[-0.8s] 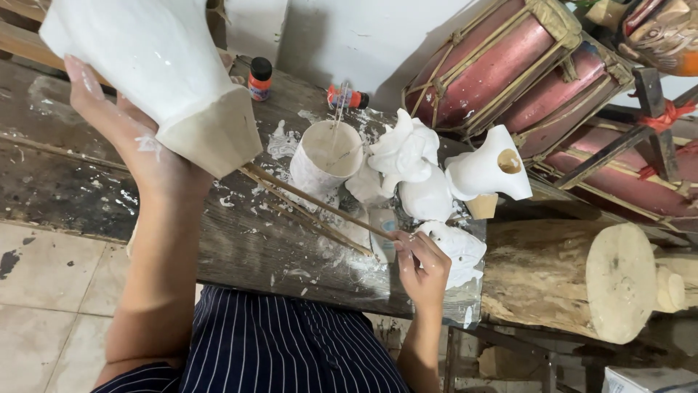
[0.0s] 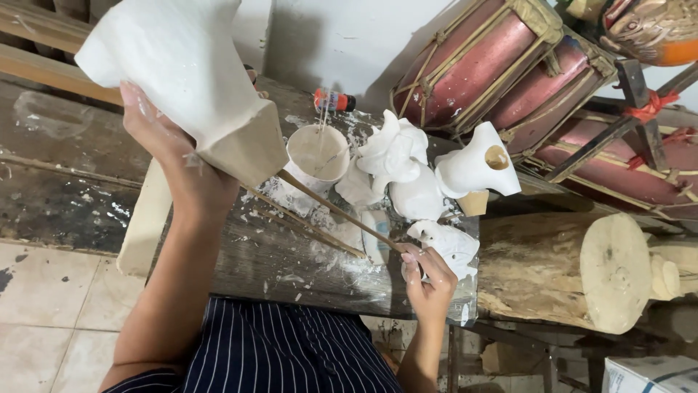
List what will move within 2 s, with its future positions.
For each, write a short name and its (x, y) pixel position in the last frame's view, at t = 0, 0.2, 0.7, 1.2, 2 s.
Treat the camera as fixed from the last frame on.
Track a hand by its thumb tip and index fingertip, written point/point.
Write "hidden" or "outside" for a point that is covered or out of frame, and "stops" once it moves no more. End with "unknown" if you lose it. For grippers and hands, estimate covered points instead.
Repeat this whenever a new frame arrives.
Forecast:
large white wooden puppet torso: (183, 79) (183, 72) (200, 71) (276, 91) (370, 76)
left hand: (122, 92)/(150, 37) (128, 89)/(151, 34) (147, 90)/(175, 35) (256, 100)/(245, 66) (390, 145)/(361, 77)
right hand: (408, 256)/(403, 248) (406, 256)/(402, 247) (402, 253)/(398, 243) (369, 245)/(364, 240) (372, 184)/(366, 185)

